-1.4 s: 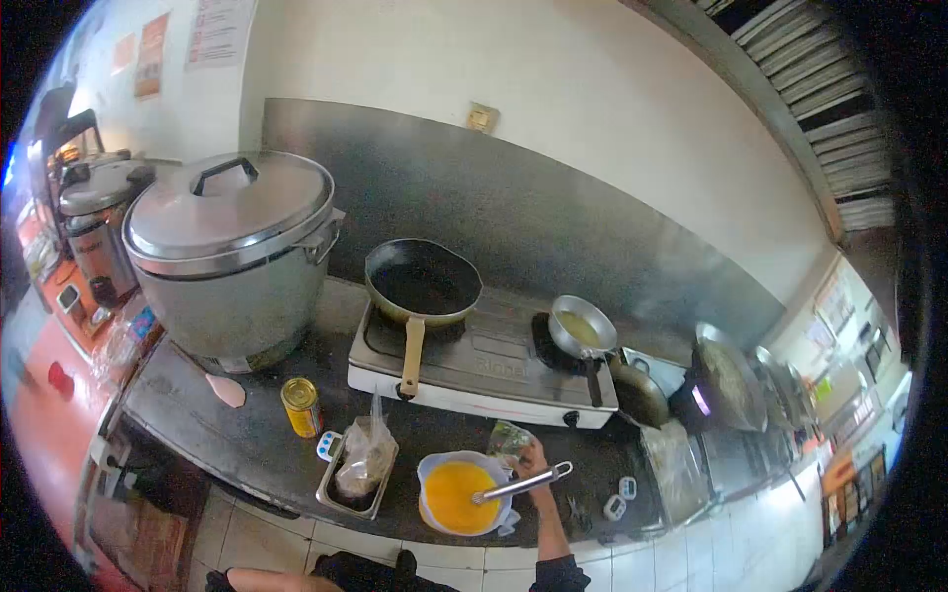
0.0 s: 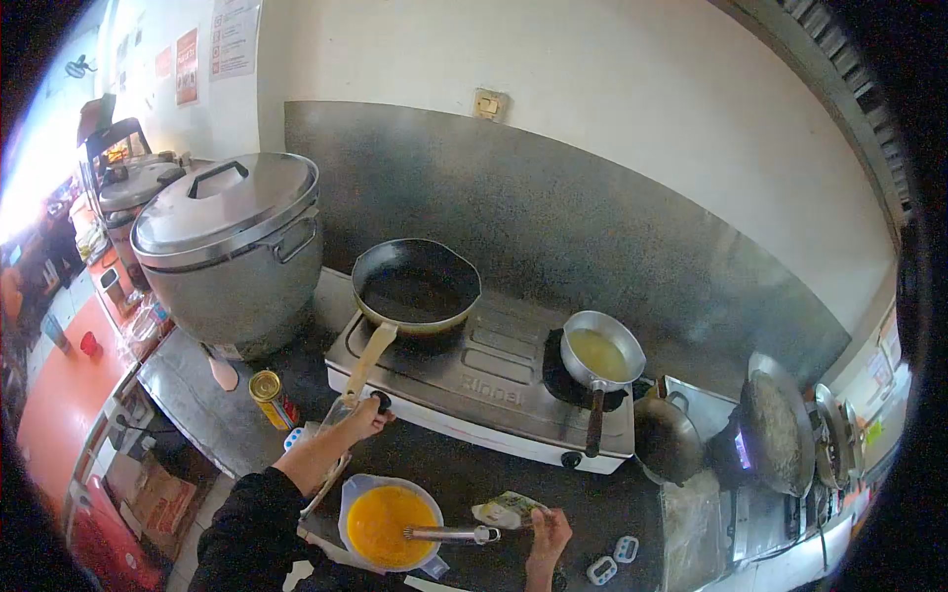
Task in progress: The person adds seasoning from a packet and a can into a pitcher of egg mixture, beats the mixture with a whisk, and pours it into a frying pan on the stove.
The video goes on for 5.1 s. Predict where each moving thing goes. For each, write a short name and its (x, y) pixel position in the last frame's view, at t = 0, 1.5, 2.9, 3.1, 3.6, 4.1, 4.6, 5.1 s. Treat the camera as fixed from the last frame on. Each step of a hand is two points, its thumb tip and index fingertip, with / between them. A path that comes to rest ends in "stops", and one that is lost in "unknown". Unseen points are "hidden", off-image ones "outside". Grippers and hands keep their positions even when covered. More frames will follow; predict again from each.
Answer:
green and yellow seasoning packet: (508, 512) outside (390, 548) (397, 545) (394, 545) (385, 542) (379, 541) (381, 528)
left hand: (376, 394)/(383, 403) outside (275, 590)/(272, 585) (290, 572)/(287, 566) (311, 548)/(307, 531) (345, 524)/(345, 500) (353, 522)/(356, 507) (354, 510)/(354, 501)
right hand: (535, 512)/(539, 520) outside (402, 571)/(419, 557) (412, 569)/(427, 559) (410, 572)/(423, 561) (406, 565)/(415, 552) (406, 563)/(409, 548) (415, 549)/(410, 533)

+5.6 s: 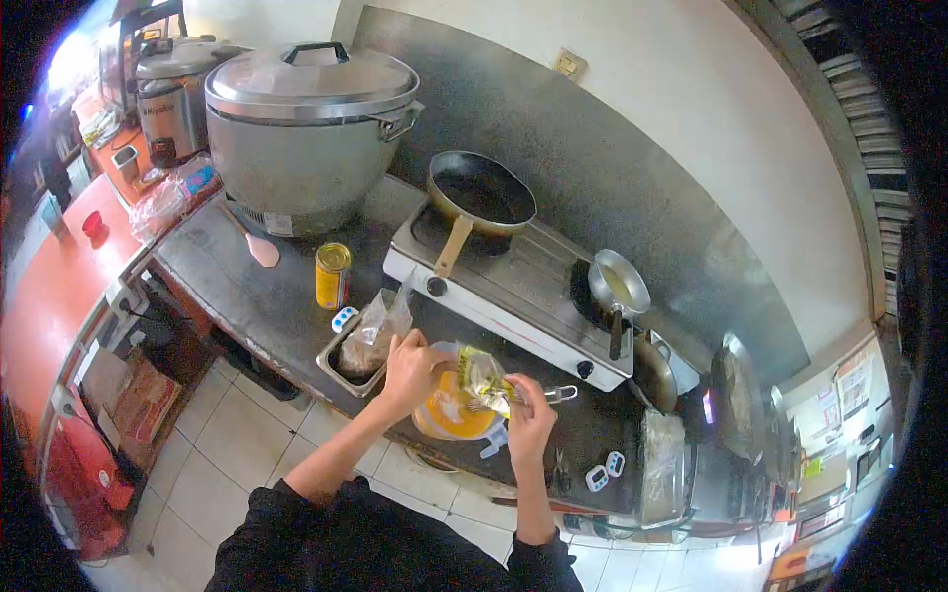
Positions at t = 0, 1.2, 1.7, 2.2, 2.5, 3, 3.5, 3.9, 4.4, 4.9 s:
right hand: (517, 401)/(517, 378) (508, 409)/(514, 392) (504, 416)/(510, 398) (505, 412)/(512, 397) (516, 389)/(523, 378) (509, 388)/(516, 378) (510, 407)/(517, 397) (510, 398)/(517, 388) (522, 391)/(527, 381) (508, 390)/(511, 383)

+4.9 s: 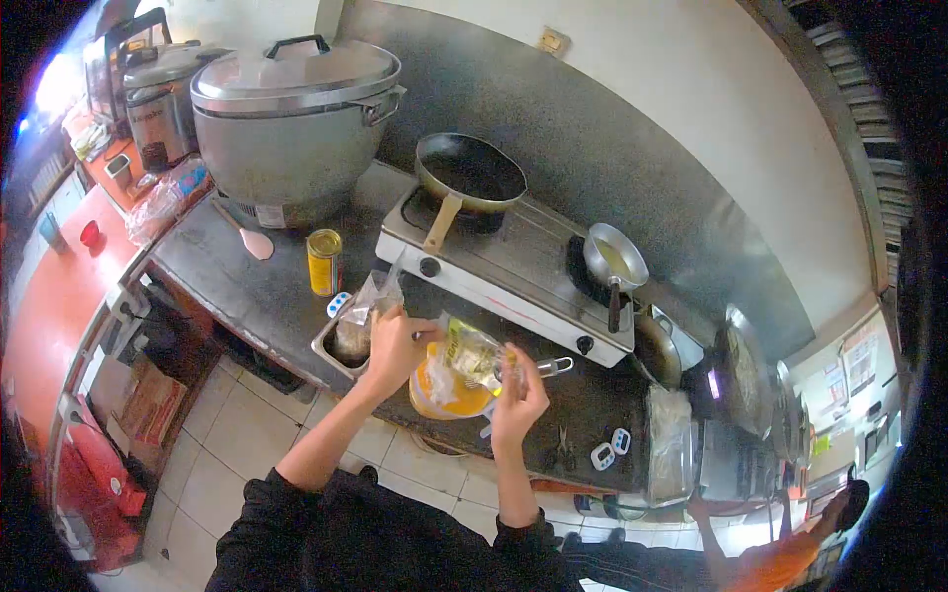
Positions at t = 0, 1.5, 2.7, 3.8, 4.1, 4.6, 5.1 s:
green and yellow seasoning packet: (476, 355) (493, 371) (488, 424) (323, 313) stops
yellow seasoning can: (324, 263) (324, 263) (324, 263) (324, 263) (318, 258) (313, 418) (428, 473)
round metal can lid: (323, 241) (323, 241) (323, 241) (323, 241) (314, 246) (321, 403) (526, 440)
left hand: (435, 336)/(436, 328) (453, 343)/(458, 340) (319, 356)/(341, 332) (316, 274)/(298, 244) (314, 270)/(305, 231) (298, 443)/(312, 382) (428, 499)/(440, 450)
right hand: (499, 364)/(502, 357) (522, 384)/(528, 373) (461, 462)/(460, 454) (288, 392)/(288, 384) (263, 274)/(275, 259) (299, 420)/(312, 418) (538, 446)/(531, 445)

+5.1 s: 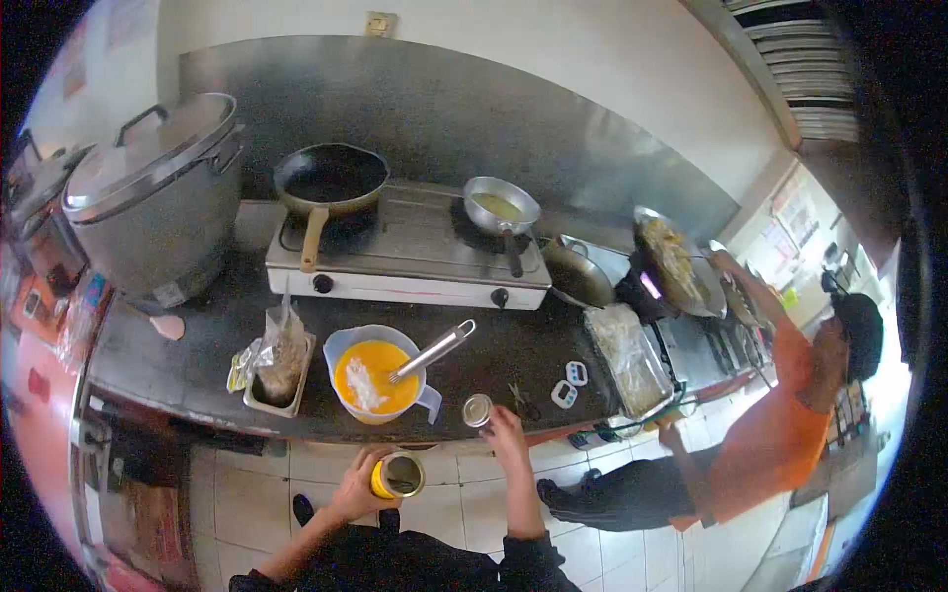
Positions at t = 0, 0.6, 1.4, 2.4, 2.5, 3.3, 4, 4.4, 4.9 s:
yellow seasoning can: (396, 477) (373, 489) (295, 492) (325, 436) (326, 435) (306, 440) (307, 456) (318, 436) (308, 410)
small plastic spoon: hidden hidden hidden (366, 406) (380, 391) (351, 442) (360, 442) (365, 442) (395, 382)
left hand: (403, 502)/(390, 452) (383, 502)/(388, 464) (316, 506)/(319, 454) (346, 461)/(309, 411) (346, 460)/(307, 411) (317, 461)/(303, 407) (322, 477)/(327, 424) (336, 459)/(312, 407) (327, 435)/(289, 388)
right hand: (490, 411)/(484, 412) (410, 494)/(413, 484) (355, 502)/(356, 487) (401, 409)/(406, 400) (410, 401)/(417, 390) (390, 461)/(397, 449) (346, 472)/(345, 458) (357, 444)/(364, 431) (418, 406)/(424, 396)

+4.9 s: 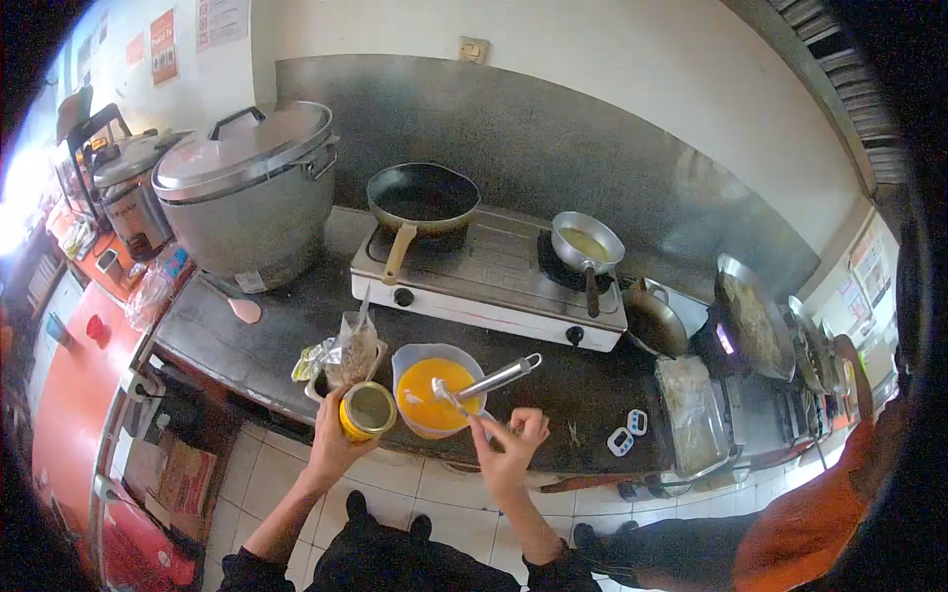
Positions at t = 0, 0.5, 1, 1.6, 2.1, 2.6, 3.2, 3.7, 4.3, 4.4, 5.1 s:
yellow seasoning can: (364, 411) (356, 414) (372, 454) (388, 430) (373, 406) (366, 417) (380, 444) (380, 421) (370, 412) (369, 413) (381, 441)
small plastic spoon: (453, 401) (455, 408) (441, 420) (423, 436) (442, 399) (446, 419) (430, 417) (417, 416) (445, 407) (453, 400) (418, 422)
left hand: (377, 438)/(351, 388) (362, 441)/(342, 390) (377, 466)/(398, 427) (398, 453)/(385, 400) (383, 430)/(358, 382) (370, 442)/(357, 391) (385, 467)/(395, 416) (394, 446)/(370, 394) (376, 439)/(356, 390) (375, 441)/(355, 390) (385, 455)/(396, 415)
right hand: (469, 428)/(478, 420) (472, 431)/(477, 427) (403, 468)/(405, 462) (425, 439)/(435, 431) (463, 429)/(468, 417) (466, 437)/(477, 434) (406, 458)/(412, 448) (450, 419)/(457, 415) (464, 421)/(470, 416) (470, 419)/(482, 417) (404, 454)/(412, 443)

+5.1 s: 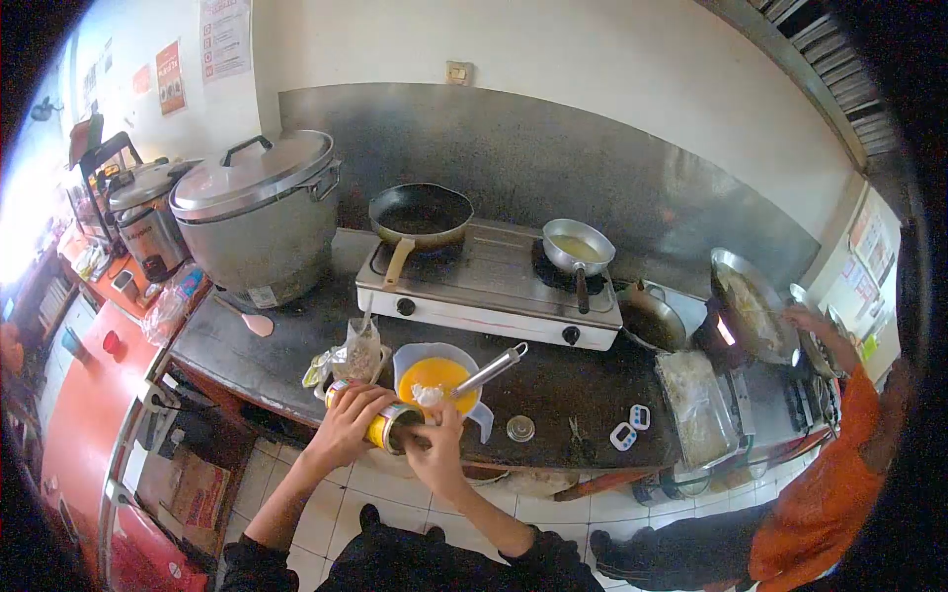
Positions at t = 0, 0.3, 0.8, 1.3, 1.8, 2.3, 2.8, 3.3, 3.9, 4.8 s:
yellow seasoning can: (379, 423) (376, 413) (367, 397) (377, 418) (383, 425) (384, 401) (371, 399) (372, 407) (386, 412) (370, 395)
small plastic spoon: (413, 406) (401, 414) (436, 392) (405, 421) (407, 411) (408, 401) (436, 398) (414, 413) (429, 403) (449, 389)
left hand: (384, 439)/(391, 396) (385, 437)/(371, 384) (375, 420)/(352, 373) (376, 438)/(382, 389) (389, 441)/(407, 400) (388, 428)/(377, 373) (382, 422)/(355, 377) (377, 431)/(368, 381) (390, 438)/(396, 386) (376, 419)/(357, 372)
right hand: (401, 438)/(409, 427) (419, 417)/(429, 413) (457, 414)/(453, 405) (418, 432)/(428, 425) (409, 442)/(413, 432) (428, 405)/(437, 405) (457, 421)/(455, 413) (442, 421)/(457, 414) (404, 430)/(415, 421) (464, 408)/(469, 401)

